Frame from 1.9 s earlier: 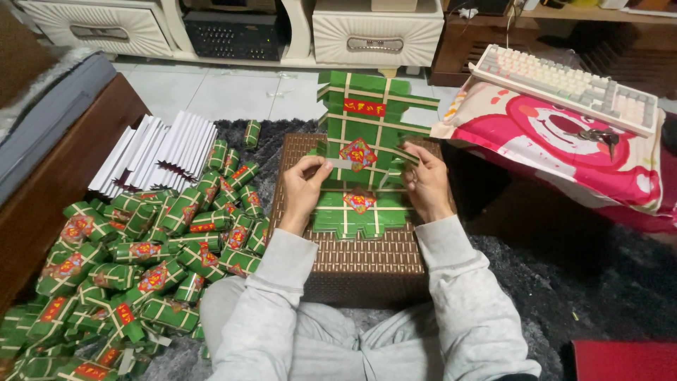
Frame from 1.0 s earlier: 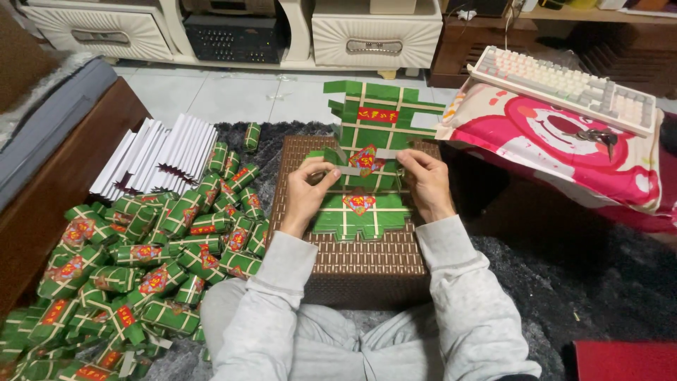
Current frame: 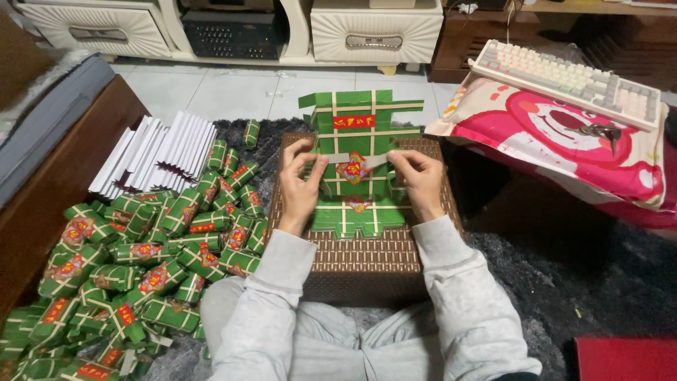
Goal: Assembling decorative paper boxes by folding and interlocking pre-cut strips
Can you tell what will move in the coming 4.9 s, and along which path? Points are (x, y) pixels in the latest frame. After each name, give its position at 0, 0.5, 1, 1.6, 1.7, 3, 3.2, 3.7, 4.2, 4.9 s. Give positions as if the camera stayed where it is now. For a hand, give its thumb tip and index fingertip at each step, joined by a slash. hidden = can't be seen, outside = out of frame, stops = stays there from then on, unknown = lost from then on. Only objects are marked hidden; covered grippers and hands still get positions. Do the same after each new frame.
green patterned paper box blank: (354, 146) (363, 164) (371, 166) (361, 174) (362, 175) (359, 190) (361, 196) (361, 195) (363, 196) (318, 141)
left hand: (324, 156)/(323, 160) (333, 166)/(331, 165) (345, 169)/(340, 172) (334, 162)/(334, 167) (333, 161)/(333, 167) (329, 156)/(326, 156) (335, 159)/(331, 158) (336, 159)/(332, 158) (343, 158)/(341, 159) (272, 154)/(267, 150)
right hand: (388, 154)/(390, 153) (411, 149)/(400, 155) (405, 147)/(401, 152) (386, 155)/(386, 160) (386, 156)/(386, 159) (407, 155)/(398, 151) (399, 157)/(392, 151) (399, 150)/(391, 162) (389, 148)/(388, 156) (395, 149)/(382, 153)

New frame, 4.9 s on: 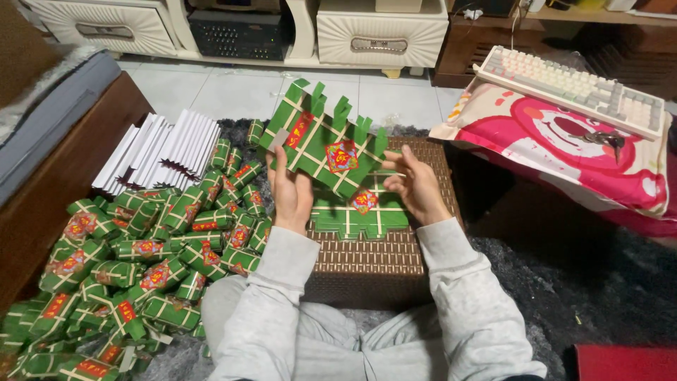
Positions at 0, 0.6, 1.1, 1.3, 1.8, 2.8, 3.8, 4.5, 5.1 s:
green patterned paper box blank: (323, 143) (357, 158) (357, 143) (357, 147) (357, 153) (361, 162) stops
left hand: (277, 155)/(271, 151) (287, 145)/(305, 137) (311, 152)/(308, 149) (312, 153)/(305, 147) (326, 164)/(319, 158) (338, 192)/(330, 163) (357, 194)/(343, 177) (357, 190)/(341, 174) (355, 197)/(340, 180)
right hand: (399, 153)/(386, 156) (407, 163)/(403, 150) (417, 152)/(454, 120) (429, 145)/(419, 134) (387, 159)/(391, 151) (386, 181)/(387, 166) (366, 194)/(377, 155) (363, 188)/(371, 158) (359, 189)/(373, 154)

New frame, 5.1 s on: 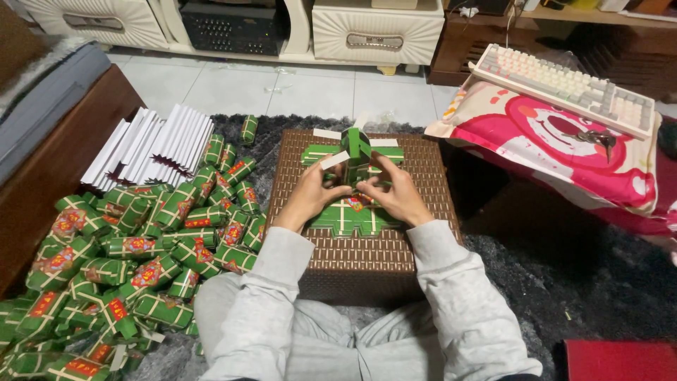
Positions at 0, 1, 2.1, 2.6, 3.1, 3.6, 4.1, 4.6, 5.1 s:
right hand: (356, 187)/(370, 152) (357, 182)/(369, 148) (358, 172)/(368, 151) (361, 171)/(366, 155) (358, 178)/(372, 152) stops

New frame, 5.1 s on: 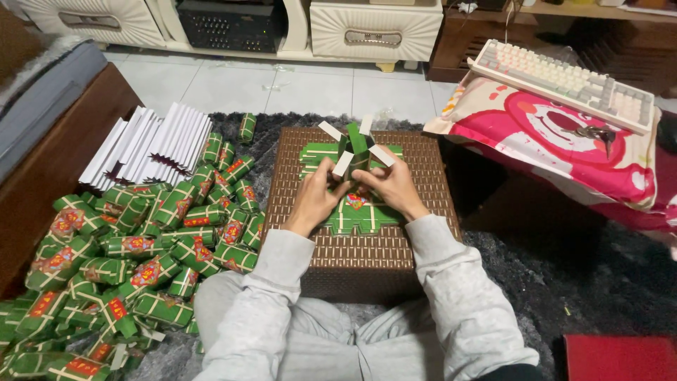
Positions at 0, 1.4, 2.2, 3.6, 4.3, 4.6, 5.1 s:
green patterned paper box blank: (355, 152) (354, 156) (355, 156) (361, 165) (347, 162) (344, 163) (348, 167)
left hand: (351, 187)/(340, 177) (357, 180)/(345, 157) (353, 177)/(345, 157) (354, 181)/(343, 139) (358, 190)/(340, 162) (348, 174)/(338, 143) (348, 177)/(343, 147)
right hand: (355, 175)/(363, 148) (352, 194)/(359, 167) (364, 178)/(363, 158) (376, 152)/(382, 142) (364, 168)/(362, 161) (362, 175)/(365, 162) (371, 158)/(367, 151)

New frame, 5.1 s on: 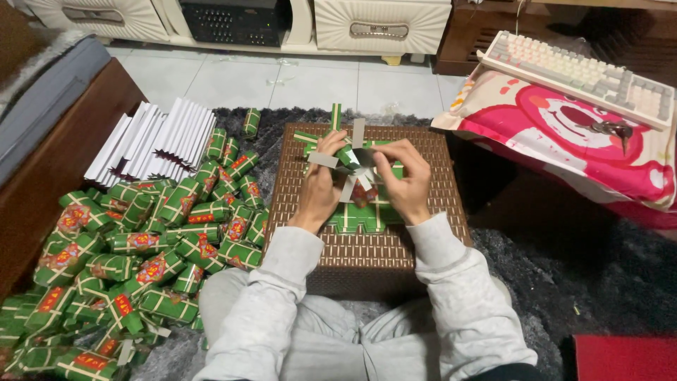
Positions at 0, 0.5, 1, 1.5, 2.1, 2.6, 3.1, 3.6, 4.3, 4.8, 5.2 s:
left hand: (353, 173)/(347, 143) (346, 175)/(355, 144) (363, 178)/(368, 151) (354, 177)/(342, 138) (348, 182)/(344, 155) (356, 178)/(339, 148) (348, 180)/(358, 161) (353, 185)/(356, 157) (356, 176)/(325, 144) (361, 177)/(329, 130) (363, 181)/(331, 145)
right hand: (376, 154)/(372, 146) (365, 169)/(366, 150) (362, 166)/(365, 154) (370, 160)/(373, 150) (379, 161)/(388, 136) (377, 165)/(383, 147) (376, 173)/(385, 143) (375, 163)/(372, 155) (372, 163)/(362, 152) (361, 164)/(357, 139) (365, 162)/(357, 150)

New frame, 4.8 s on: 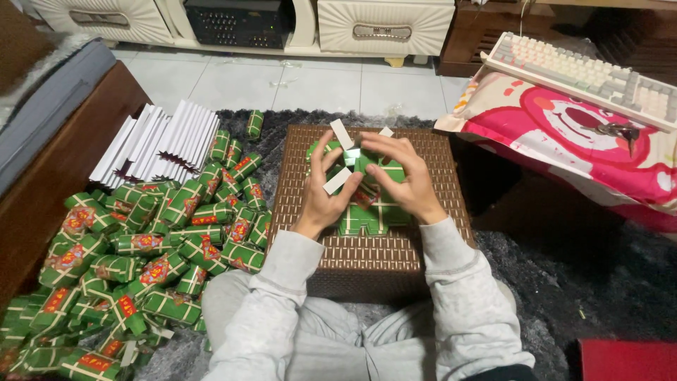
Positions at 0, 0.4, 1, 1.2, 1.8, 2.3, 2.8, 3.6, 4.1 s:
left hand: (364, 178)/(332, 132) (367, 183)/(334, 146) (364, 178)/(342, 158) (364, 192)/(343, 163) (351, 202)/(349, 168) (347, 208)/(351, 173) (350, 203)/(356, 170) (363, 167)/(362, 151) (366, 165)/(362, 155)
right hand: (365, 166)/(360, 141) (368, 163)/(361, 152) (371, 153)/(357, 143) (371, 155)/(357, 144) (379, 157)/(362, 153) (381, 163)/(361, 158) (380, 166)/(361, 160) (380, 166)/(368, 156) (387, 158)/(405, 115)

